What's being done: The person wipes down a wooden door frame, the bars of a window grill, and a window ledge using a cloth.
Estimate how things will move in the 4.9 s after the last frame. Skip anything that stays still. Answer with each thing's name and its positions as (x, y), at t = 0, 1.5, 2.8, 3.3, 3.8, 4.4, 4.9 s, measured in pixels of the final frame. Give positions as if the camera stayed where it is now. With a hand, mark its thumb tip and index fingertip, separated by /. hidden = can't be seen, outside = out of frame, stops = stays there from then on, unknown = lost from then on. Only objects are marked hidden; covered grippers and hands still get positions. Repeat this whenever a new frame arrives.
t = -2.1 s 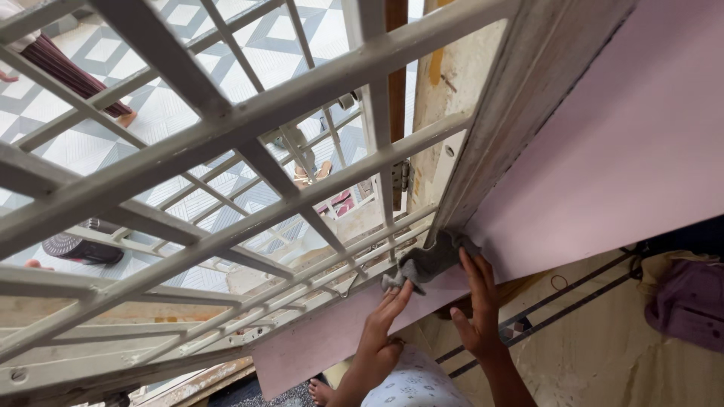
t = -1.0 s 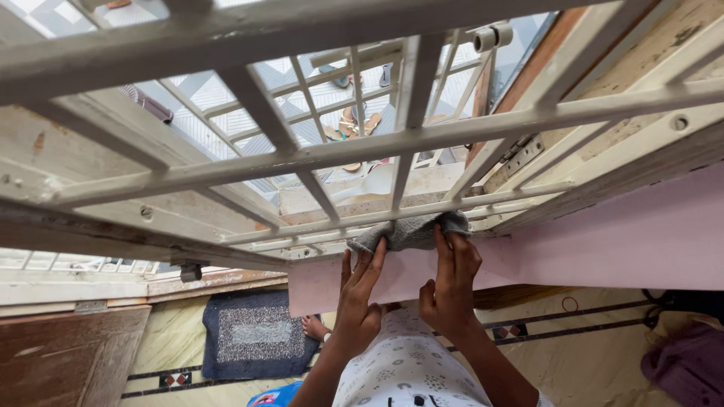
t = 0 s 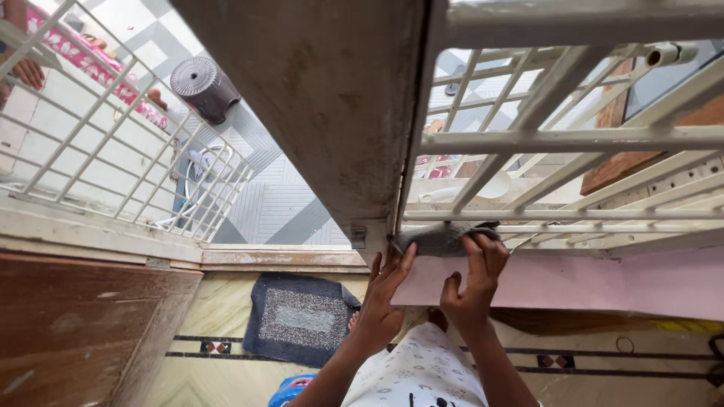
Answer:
grey cloth: (443, 239) (472, 238) (525, 233) (538, 251) (573, 238) (598, 256) (606, 244)
left hand: (398, 308)/(415, 243) (453, 280)/(460, 215) (518, 287)/(524, 230) (515, 324)/(515, 263) (555, 290)/(556, 224) (564, 332)/(566, 264) (592, 300)/(610, 241)
right hand: (458, 275)/(462, 239) (485, 281)/(486, 227) (539, 264)/(536, 217) (584, 296)/(578, 253) (586, 269)/(601, 219) (623, 310)/(641, 264) (619, 282)/(643, 229)

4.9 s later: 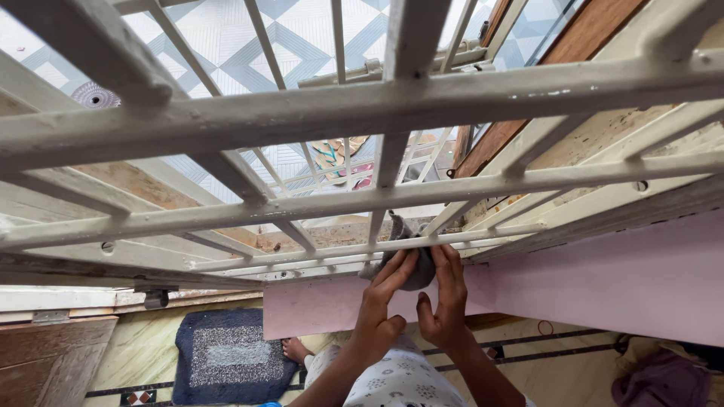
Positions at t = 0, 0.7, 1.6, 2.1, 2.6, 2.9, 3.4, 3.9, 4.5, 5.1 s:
grey cloth: (409, 262) (451, 249) (410, 288) (399, 279) (401, 268) (395, 278) (365, 278) (369, 273) (362, 288) (331, 286)
left hand: (398, 321)/(411, 259) (438, 300)/(451, 243) (365, 338)/(376, 278) (391, 314)/(396, 259) (386, 306)/(399, 255) (371, 342)/(382, 284) (364, 309)/(355, 257) (360, 305)/(355, 254) (345, 341)/(346, 285) (335, 318)/(316, 264)
right hand: (427, 297)/(435, 244) (459, 287)/(482, 233) (436, 331)/(448, 275) (405, 300)/(413, 250) (428, 296)/(420, 249) (422, 331)/(412, 278) (380, 292)/(372, 253) (388, 290)/(377, 250) (391, 315)/(379, 269) (346, 316)/(337, 261)

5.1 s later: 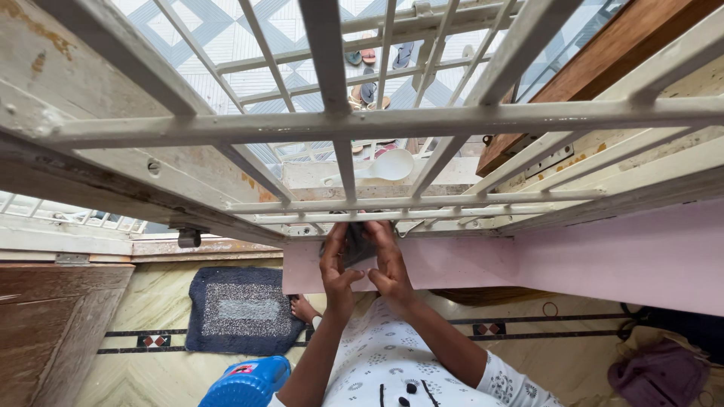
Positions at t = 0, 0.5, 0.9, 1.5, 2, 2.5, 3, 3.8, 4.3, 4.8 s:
grey cloth: (358, 243) (355, 246) (328, 245) (325, 245) (341, 267) (456, 236) (439, 245) (468, 236) (452, 236) (426, 238)
left hand: (359, 275)/(342, 221) (346, 285)/(343, 228) (314, 297)/(302, 242) (324, 270)/(313, 224) (358, 307)/(363, 258) (423, 286)/(425, 221) (412, 269)/(424, 223) (457, 270)/(460, 217) (440, 281)/(453, 234) (401, 287)/(405, 246)
right hand: (371, 274)/(366, 219) (375, 278)/(369, 222) (370, 286)/(360, 231) (337, 268)/(322, 221) (398, 293)/(383, 257) (480, 276)/(496, 222) (436, 261)/(446, 218) (516, 263)/(522, 233) (465, 262)/(475, 221) (425, 276)/(429, 237)

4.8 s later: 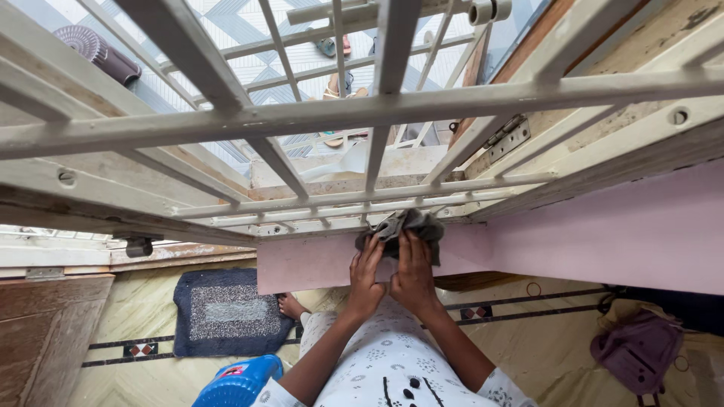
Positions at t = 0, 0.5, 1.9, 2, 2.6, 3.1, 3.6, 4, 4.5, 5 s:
grey cloth: (402, 232) (343, 250) (342, 259) (342, 258) (347, 260) (347, 258) (337, 259) (339, 261) (346, 259) (350, 258)
left hand: (380, 282)/(381, 241) (340, 300)/(338, 253) (317, 304)/(327, 252) (319, 305)/(329, 253) (326, 300)/(337, 249) (326, 300)/(339, 248) (315, 299)/(323, 249) (312, 292)/(319, 245) (315, 280)/(322, 234) (331, 298)/(341, 248)
right hand: (402, 270)/(403, 231) (362, 289)/(345, 250) (379, 232)/(378, 221) (378, 233)/(378, 225) (384, 259)/(382, 246) (383, 245)/(381, 232) (385, 247)/(383, 230) (386, 251)/(384, 233) (382, 257)/(384, 237) (378, 259)/(379, 233)

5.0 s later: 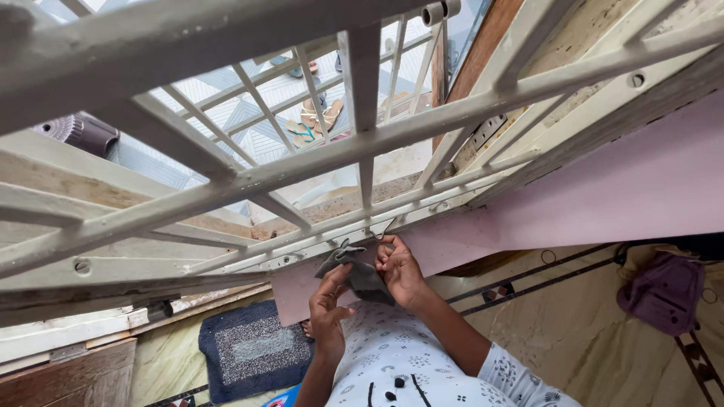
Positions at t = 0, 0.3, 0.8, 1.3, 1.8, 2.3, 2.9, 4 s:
grey cloth: (360, 274) (364, 277) (366, 279) (368, 279) (369, 276) (369, 282) (372, 283) (370, 287)
left hand: (349, 318)/(349, 266) (350, 318)/(351, 267) (352, 315)/(356, 266) (353, 316)/(361, 268) (358, 314)/(367, 269) (357, 316)/(366, 272) (359, 319)/(371, 278) (361, 326)/(376, 288)
right hand: (387, 267)/(382, 242) (394, 263)/(386, 247) (457, 219)/(448, 216) (449, 219)/(418, 188) (438, 214)/(413, 188) (445, 218)/(443, 197) (428, 206)/(414, 193) (427, 193)/(419, 186)

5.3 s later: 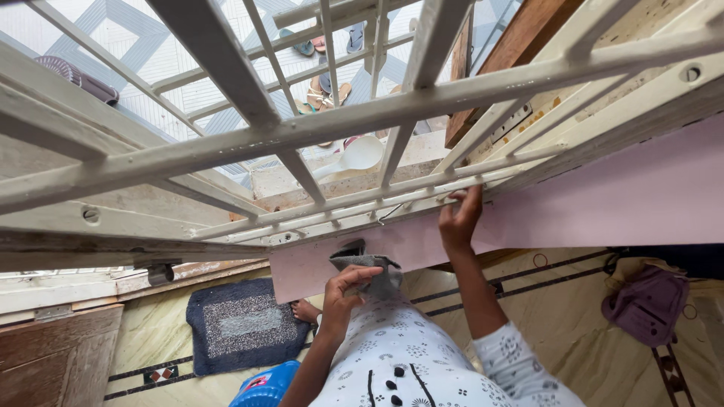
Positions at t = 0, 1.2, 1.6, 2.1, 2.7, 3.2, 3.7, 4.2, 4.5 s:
grey cloth: (372, 275) (363, 267) (366, 267) (367, 271) (365, 262) (359, 273) (377, 272) (376, 276) (379, 261)
bent metal wire hook: (389, 214) (383, 218) (392, 216) (371, 182) stops
left hand: (360, 304)/(380, 272) (351, 291)/(370, 258) (355, 292)/(374, 260) (357, 295)/(376, 265) (358, 289)/(371, 255) (356, 273)/(347, 263) (382, 288)/(377, 278) (365, 295)/(370, 274) (343, 279)/(339, 273)
right hand: (445, 204)/(461, 174) (378, 221)/(384, 215) (381, 208)/(387, 207) (381, 235)/(382, 201) (377, 280)/(372, 253) (377, 288)/(377, 278) (402, 280)/(383, 250) (407, 276)/(397, 271) (426, 252)/(414, 243)

